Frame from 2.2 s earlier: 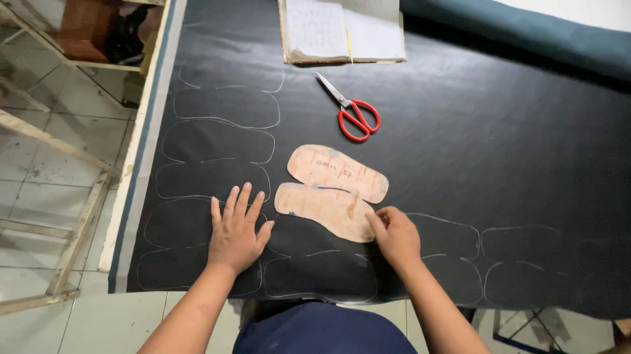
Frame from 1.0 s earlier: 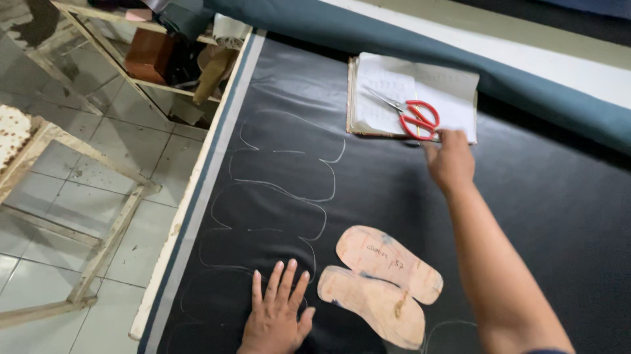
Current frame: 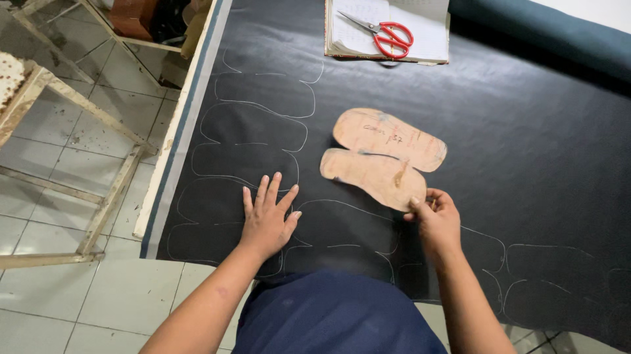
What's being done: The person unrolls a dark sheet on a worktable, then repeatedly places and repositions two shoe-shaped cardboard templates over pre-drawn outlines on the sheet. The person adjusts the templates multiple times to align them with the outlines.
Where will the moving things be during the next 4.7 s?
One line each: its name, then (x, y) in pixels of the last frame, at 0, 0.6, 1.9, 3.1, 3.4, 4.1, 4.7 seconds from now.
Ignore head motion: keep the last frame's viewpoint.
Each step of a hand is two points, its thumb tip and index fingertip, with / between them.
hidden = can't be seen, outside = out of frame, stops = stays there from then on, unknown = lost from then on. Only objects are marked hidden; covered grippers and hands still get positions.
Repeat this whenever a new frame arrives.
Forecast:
double-sole cardboard template: (383, 159) (357, 168) stops
thin marking pen: (434, 203) (416, 206) (414, 212) (405, 197) (324, 179) (317, 156) (319, 115)
left hand: (298, 215)/(296, 188) (306, 196)/(303, 176) (304, 196)/(303, 177) (347, 228)/(345, 193) (350, 235)/(341, 204) (345, 233)/(340, 198) (340, 227)/(340, 189)
right hand: (413, 200)/(417, 194) (396, 204)/(403, 195) (397, 211)/(404, 194) (392, 194)/(395, 185) (328, 173)/(327, 169) (315, 157)/(316, 156) (314, 111)/(320, 110)

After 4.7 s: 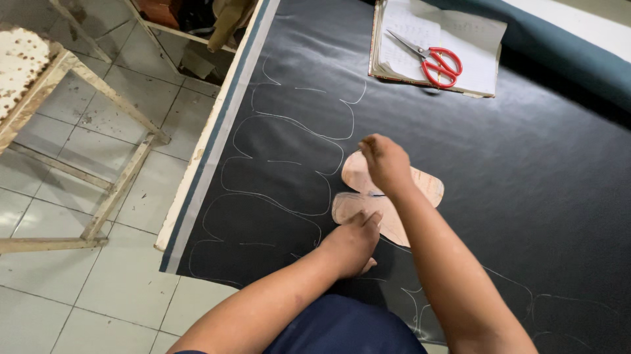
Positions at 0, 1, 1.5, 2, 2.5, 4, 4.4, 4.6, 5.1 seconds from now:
double-sole cardboard template: (387, 197) (387, 197) (387, 197) (387, 197) (387, 197) (387, 197) (387, 197) (392, 202) (423, 131)
thin marking pen: (363, 146) (428, 211) (433, 255) (356, 229) (417, 212) (431, 206) (447, 239) (459, 220) (489, 172)
left hand: (372, 264)/(374, 224) (374, 269)/(380, 231) (383, 221)/(374, 224) (381, 186)/(380, 215) (371, 226)/(373, 223) (377, 236)/(380, 229) (376, 233)/(380, 222) (375, 232)/(381, 216) (374, 187)/(372, 171)
right hand: (359, 142)/(364, 140) (431, 207)/(432, 204) (432, 255)/(436, 253) (356, 234)/(355, 226) (408, 218)/(406, 217) (437, 206)/(436, 207) (437, 237)/(437, 233) (432, 243)/(431, 233) (469, 168)/(474, 165)

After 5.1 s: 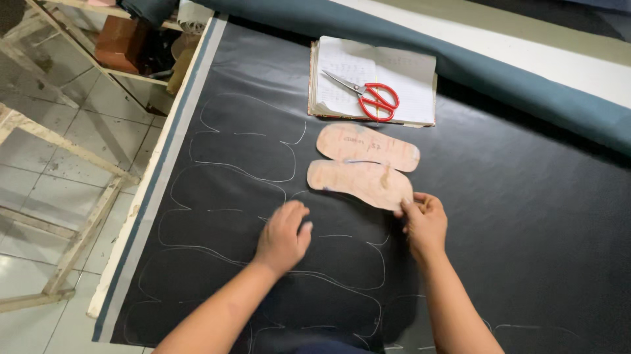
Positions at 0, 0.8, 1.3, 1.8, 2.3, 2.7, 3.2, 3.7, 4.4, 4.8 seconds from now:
double-sole cardboard template: (364, 164) (351, 160) stops
thin marking pen: (425, 204) (410, 198) (409, 200) (408, 199) (408, 200) (405, 197) (374, 156) (305, 177) (322, 146) (316, 111)
left hand: (309, 229)/(306, 212) (299, 184)/(298, 166) (298, 184)/(297, 167) (298, 185)/(296, 169) (299, 185)/(297, 170) (297, 186)/(299, 169) (362, 218)/(359, 186) (356, 205)/(351, 180) (361, 215)/(355, 182) (361, 216)/(358, 183)
right hand: (405, 201)/(412, 196) (390, 196)/(395, 191) (389, 196)/(395, 191) (388, 196)/(395, 191) (389, 197)/(395, 192) (388, 196)/(395, 194) (371, 161)/(372, 162) (302, 173)/(305, 171) (319, 140)/(324, 139) (320, 111)/(324, 109)

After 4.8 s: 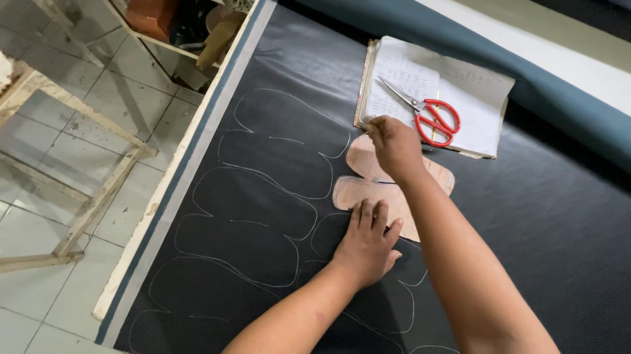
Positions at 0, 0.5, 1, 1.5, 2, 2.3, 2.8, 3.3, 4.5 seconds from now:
double-sole cardboard template: (393, 184) (393, 184) (393, 184) (393, 184) (393, 184) (393, 184) (393, 184) (393, 184) (503, 327)
thin marking pen: (364, 127) (459, 175) (436, 203) (437, 248) (357, 213) (375, 215) (390, 187) (455, 219) hidden
left hand: (397, 256)/(399, 218) (398, 259)/(401, 221) (399, 261)/(403, 224) (401, 197)/(388, 207) (391, 169)/(388, 203) (388, 186)/(387, 205) (380, 222)/(385, 218) (382, 224)/(388, 215) (428, 353)/(427, 320)
right hand: (369, 128)/(373, 126) (465, 171)/(466, 172) (441, 201)/(443, 198) (436, 249)/(438, 246) (358, 219)/(360, 213) (386, 214)/(384, 211) (400, 188)/(397, 185) (448, 216)/(448, 215) outside

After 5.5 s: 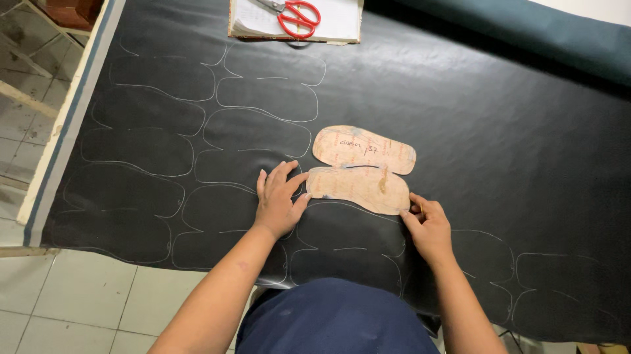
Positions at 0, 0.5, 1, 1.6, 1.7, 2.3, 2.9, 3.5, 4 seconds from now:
thin marking pen: (419, 208) (421, 209) (420, 209) (418, 208) (417, 209) (392, 179) (303, 179) (329, 155) (346, 117)
left hand: (308, 198)/(306, 175) (308, 198)/(303, 176) (307, 199)/(305, 178) (308, 198)/(305, 179) (307, 198)/(305, 178) (346, 207)/(343, 193) (348, 215)/(351, 207) (344, 207)/(348, 197) (345, 205)/(350, 191)
right hand: (403, 213)/(412, 196) (402, 213)/(412, 197) (402, 213)/(410, 197) (401, 211)/(409, 196) (401, 211)/(409, 196) (388, 186)/(389, 179) (300, 176)/(304, 174) (324, 150)/(330, 149) (345, 114)/(351, 112)

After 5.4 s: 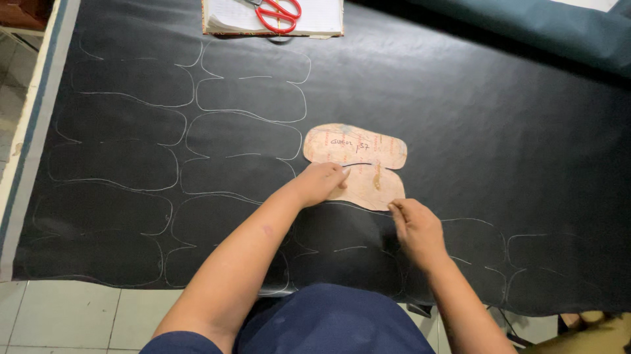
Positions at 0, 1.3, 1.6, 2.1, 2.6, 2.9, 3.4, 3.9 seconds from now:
double-sole cardboard template: (354, 166) (354, 166) (354, 166) (354, 166) (355, 167) (396, 120) (364, 93) (361, 91)
thin marking pen: (392, 206) (349, 163) (388, 161) (417, 196) (437, 173) (449, 159) (425, 120) (419, 123)
left hand: (348, 170)/(344, 182) (336, 196)/(340, 189) (337, 196)/(343, 186) (344, 197)/(346, 183) (342, 198)/(342, 173) (342, 197)/(336, 169) (320, 125)/(312, 106) (315, 118)/(311, 98)
right hand: (391, 207)/(393, 204) (358, 162)/(356, 161) (391, 158)/(391, 158) (403, 195)/(410, 189) (403, 197)/(403, 193) (431, 158)/(431, 154) (405, 122)/(412, 117) (403, 126)/(411, 116)

